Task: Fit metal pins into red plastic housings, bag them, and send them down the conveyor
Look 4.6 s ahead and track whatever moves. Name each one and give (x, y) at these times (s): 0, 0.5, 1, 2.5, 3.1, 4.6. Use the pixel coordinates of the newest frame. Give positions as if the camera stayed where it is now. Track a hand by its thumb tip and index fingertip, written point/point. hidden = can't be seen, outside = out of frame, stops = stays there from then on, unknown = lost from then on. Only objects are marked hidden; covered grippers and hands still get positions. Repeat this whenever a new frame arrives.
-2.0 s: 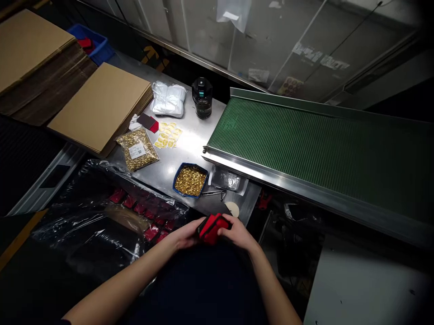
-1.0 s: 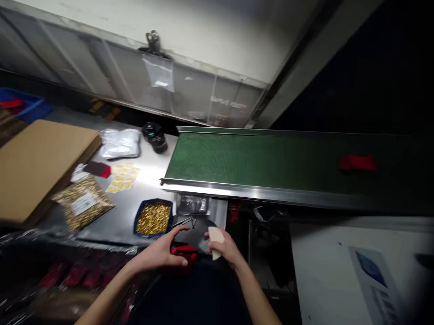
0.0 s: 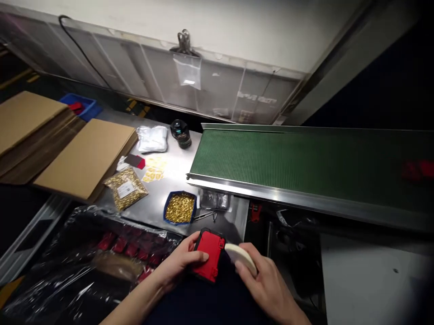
red and black plastic housing: (208, 255) (202, 274) (200, 274) (208, 232) (206, 236) (206, 236)
round cream pad: (241, 257) (209, 292) (207, 289) (225, 230) (225, 230) hidden
left hand: (211, 256)/(213, 238) (200, 290)/(206, 254) (199, 290)/(204, 257) (207, 231)/(205, 224) (194, 209)/(192, 207) unknown
right hand: (237, 264)/(233, 257) (216, 296)/(215, 295) (217, 296)/(216, 298) (205, 200)/(208, 198) (211, 204)/(212, 200) (184, 246)/(177, 242)

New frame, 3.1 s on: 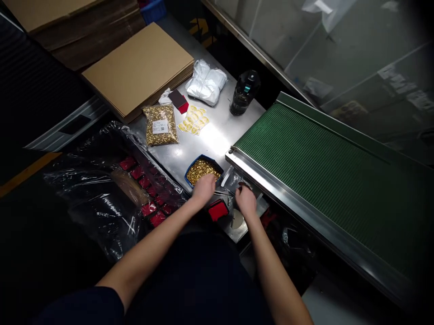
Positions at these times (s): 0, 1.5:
right hand: (237, 189)/(238, 185) (233, 248)/(227, 238)

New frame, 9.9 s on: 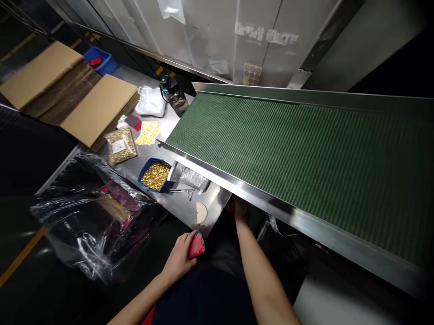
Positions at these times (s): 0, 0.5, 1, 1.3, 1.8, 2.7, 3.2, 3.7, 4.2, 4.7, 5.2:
red and black plastic housing: (197, 245) (187, 217) (179, 211) (176, 212) (176, 212) (176, 212) (176, 212) (172, 215) (173, 209) (173, 219) (177, 217)
small clear plastic bag: hidden hidden hidden hidden (183, 179) (169, 192) (168, 198) (172, 199) (174, 204) (179, 206) (177, 202)
left hand: (193, 257)/(196, 233) (185, 225)/(182, 209) (175, 210)/(173, 200) (150, 189)/(154, 192) (151, 200)/(156, 203) (163, 190)/(162, 190) (163, 199)/(167, 201) (165, 197)/(167, 199) (175, 202)/(176, 206) (171, 206)/(172, 204) (169, 211)/(171, 207)

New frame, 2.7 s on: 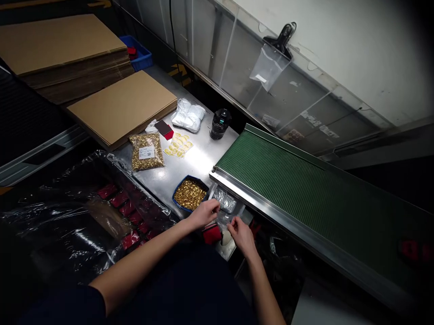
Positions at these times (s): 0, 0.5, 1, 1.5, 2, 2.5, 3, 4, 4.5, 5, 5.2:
red and black plastic housing: (212, 234) (212, 234) (206, 236) (223, 233) (211, 242) (214, 240) (216, 241) (214, 248) (213, 252) (220, 247) (218, 245)
small clear plastic bag: (224, 218) (211, 221) (207, 220) (211, 226) (215, 228) (215, 225) (217, 227) (215, 237) (217, 242) stops
left hand: (222, 216)/(220, 215) (206, 221)/(206, 223) (202, 218)/(201, 220) (214, 225)/(212, 228) (207, 227)/(205, 225) (209, 233)/(208, 229) (218, 223)/(216, 221) (217, 236)/(215, 236) (218, 246)/(215, 248) (221, 248)/(218, 247) (218, 244)/(214, 244)
right hand: (226, 224)/(229, 227) (220, 230)/(223, 221) (208, 242)/(215, 233) (224, 244)/(227, 237) (213, 255)/(215, 242) (214, 252)/(218, 244) (214, 248)/(219, 247) unknown

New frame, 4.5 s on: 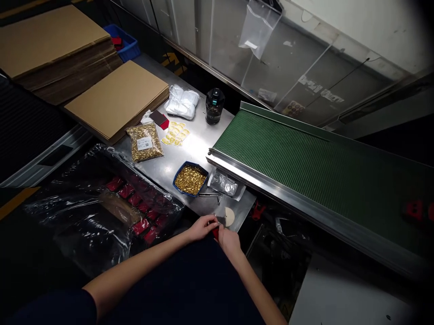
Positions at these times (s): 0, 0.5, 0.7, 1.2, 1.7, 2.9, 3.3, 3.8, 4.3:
red and black plastic housing: (216, 231) (222, 226) (220, 225) (219, 225) (219, 227) (226, 253) (210, 263) (141, 264) (140, 214)
small clear plastic bag: (219, 222) (221, 221) (219, 222) (217, 221) (219, 226) (224, 249) (212, 254) (144, 261) (141, 213)
left hand: (219, 225)/(217, 227) (223, 227)/(220, 227) (220, 224)/(217, 225) (218, 222)/(215, 222) (213, 229)/(209, 234) (220, 236)/(224, 228) (209, 256)/(204, 226) (124, 265)/(136, 244) unknown
right hand: (215, 239)/(220, 230) (219, 230)/(223, 226) (227, 228)/(227, 227) (222, 227)/(221, 228) (232, 223)/(232, 226) (233, 238)/(228, 245) (231, 232)/(229, 237) (139, 243)/(142, 243) (132, 214)/(136, 206)

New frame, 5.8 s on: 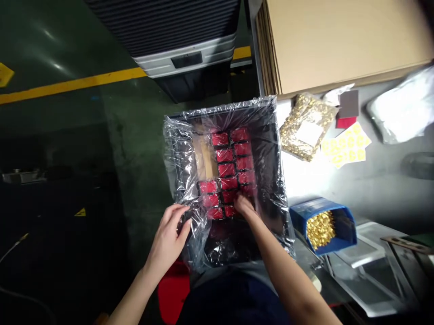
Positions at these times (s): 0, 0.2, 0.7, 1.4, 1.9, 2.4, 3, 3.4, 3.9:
round cream pad: (316, 284) (316, 284) (316, 284) (316, 284) (316, 284) (316, 284) (316, 284) (315, 284) outside
left hand: (189, 221)/(190, 208) (183, 212)/(183, 206) (180, 218)/(181, 212) (240, 227)/(240, 219) outside unknown
right hand: (233, 198)/(236, 194) (234, 191)/(237, 186) (216, 166)/(212, 161) (287, 300)/(276, 279) unknown

